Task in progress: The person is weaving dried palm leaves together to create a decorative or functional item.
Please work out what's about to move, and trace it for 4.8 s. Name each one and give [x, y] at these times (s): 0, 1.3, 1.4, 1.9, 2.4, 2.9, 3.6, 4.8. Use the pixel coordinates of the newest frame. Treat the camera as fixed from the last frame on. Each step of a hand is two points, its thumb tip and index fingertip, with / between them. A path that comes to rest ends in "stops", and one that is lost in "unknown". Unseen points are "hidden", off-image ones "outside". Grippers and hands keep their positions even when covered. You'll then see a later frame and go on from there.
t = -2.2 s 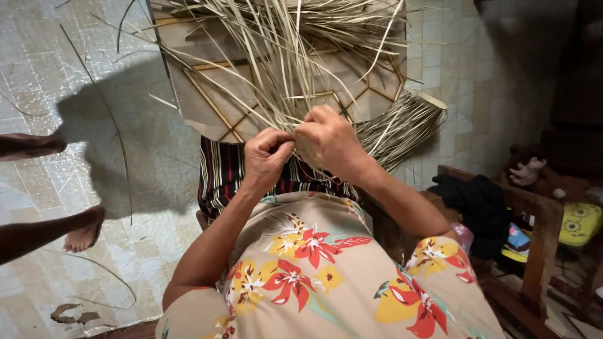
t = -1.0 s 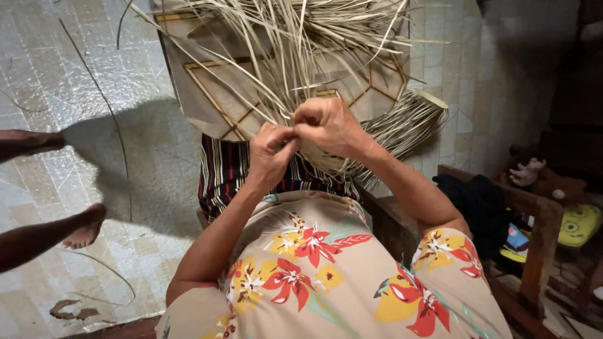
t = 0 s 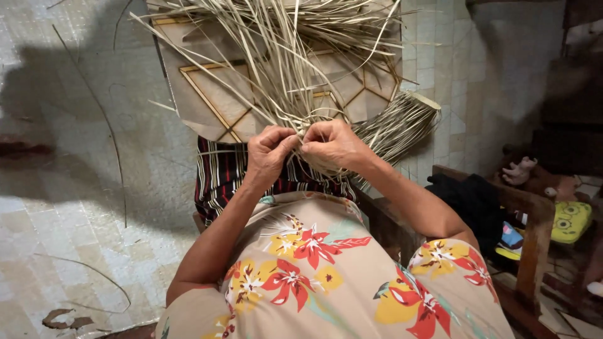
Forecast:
left hand: [297, 138]/[297, 135] [295, 134]/[295, 134] [295, 134]/[294, 136] [299, 135]/[299, 141] [299, 139]/[297, 144] [302, 141]/[298, 146] [295, 139]/[294, 144] [303, 138]/[298, 148]
right hand: [301, 153]/[301, 150] [293, 128]/[291, 119] [290, 122]/[292, 116] [298, 156]/[308, 156] [303, 155]/[304, 150] [308, 135]/[300, 136] [309, 187]/[295, 177] [305, 136]/[305, 135]

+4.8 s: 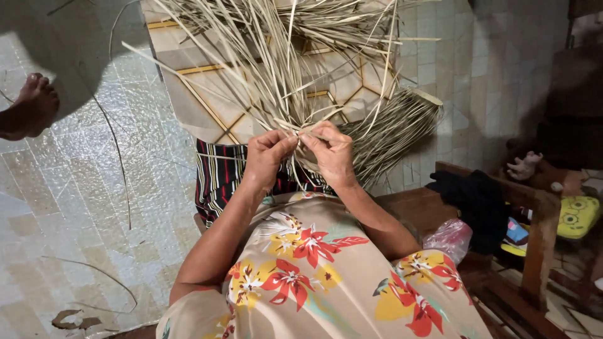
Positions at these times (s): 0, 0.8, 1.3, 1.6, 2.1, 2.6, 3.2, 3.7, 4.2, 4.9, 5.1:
left hand: [299, 137]/[294, 148] [295, 135]/[289, 145] [292, 143]/[289, 144] [289, 146]/[287, 142] [287, 150]/[285, 152] [285, 152]/[285, 152] [284, 152]/[285, 148] [283, 151]/[284, 145] [274, 151]/[280, 142] [293, 152]/[287, 149] [295, 150]/[289, 149]
right hand: [301, 135]/[301, 134] [297, 149]/[295, 137] [292, 155]/[307, 127] [287, 158]/[297, 151] [287, 157]/[293, 159] [288, 156]/[293, 159] [287, 155]/[292, 158] [286, 155]/[291, 155] [291, 157]/[292, 154] [312, 118]/[292, 90] [321, 131]/[318, 131]

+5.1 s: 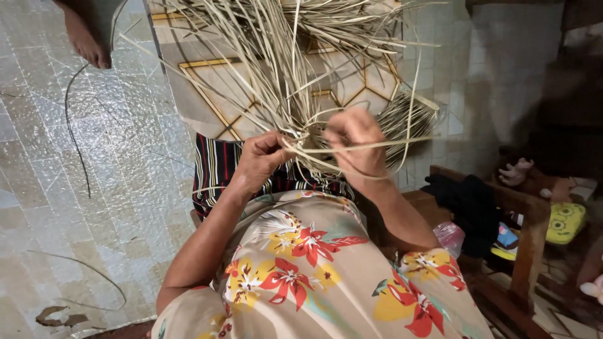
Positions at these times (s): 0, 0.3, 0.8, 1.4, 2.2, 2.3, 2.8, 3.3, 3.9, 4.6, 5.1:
left hand: [300, 149]/[294, 147] [301, 147]/[299, 145] [299, 150]/[298, 153] [295, 144]/[294, 144] [299, 141]/[292, 143] [293, 138]/[290, 137] [297, 138]/[295, 138] [284, 133]/[283, 140] [239, 109]/[236, 114] [296, 152]/[291, 152] [298, 149]/[292, 150]
right hand: [327, 131]/[325, 130] [304, 150]/[310, 158] [378, 64]/[314, 57] [298, 144]/[289, 135] [305, 141]/[295, 138] [303, 140]/[294, 139] [299, 152]/[302, 155] [340, 143]/[336, 136] [291, 152]/[295, 154] [296, 153]/[302, 149] [300, 153]/[303, 148]

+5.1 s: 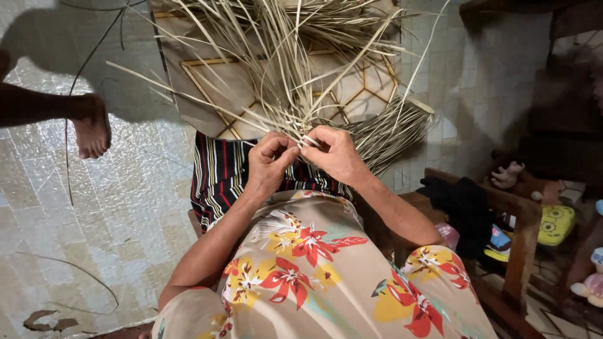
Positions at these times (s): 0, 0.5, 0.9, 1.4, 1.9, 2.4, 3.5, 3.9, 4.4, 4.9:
partly woven palm leaf piece with long loose strands: [299, 121] [300, 120] [297, 120] [293, 120] [286, 114] [283, 119] [293, 115] [300, 116] [290, 118] [290, 116]
left hand: [301, 148]/[294, 149] [292, 144]/[291, 143] [290, 144]/[289, 139] [291, 142]/[291, 144] [289, 140]/[285, 141] [290, 141]/[287, 144] [287, 134]/[289, 137] [294, 138]/[293, 138] [279, 142]/[274, 139] [261, 126]/[267, 124]
right hand: [302, 152]/[305, 146] [362, 87]/[337, 110] [311, 132]/[306, 127] [292, 144]/[286, 133] [291, 140]/[287, 133] [318, 152]/[332, 157] [296, 153]/[304, 151] [405, 128]/[440, 104] [291, 144]/[295, 143] [290, 138]/[291, 130]

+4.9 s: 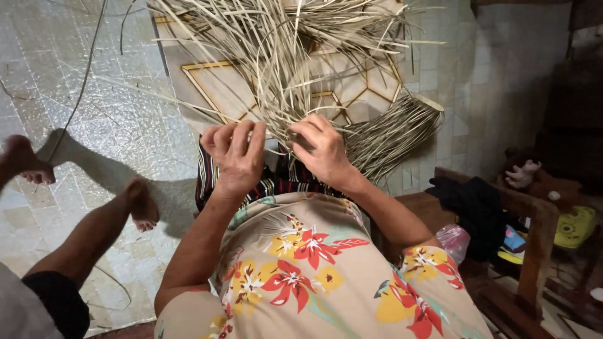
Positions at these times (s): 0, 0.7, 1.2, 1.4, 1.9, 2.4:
left hand: [258, 130]/[264, 127] [287, 146]/[279, 146] [301, 140]/[295, 140] [295, 138]/[298, 146] [289, 131]/[292, 139] [275, 140]/[292, 135]
right hand: [289, 140]/[290, 133] [307, 127]/[307, 133] [312, 128]/[312, 133] [369, 112]/[385, 100] [303, 138]/[309, 151] [298, 151]/[298, 152]

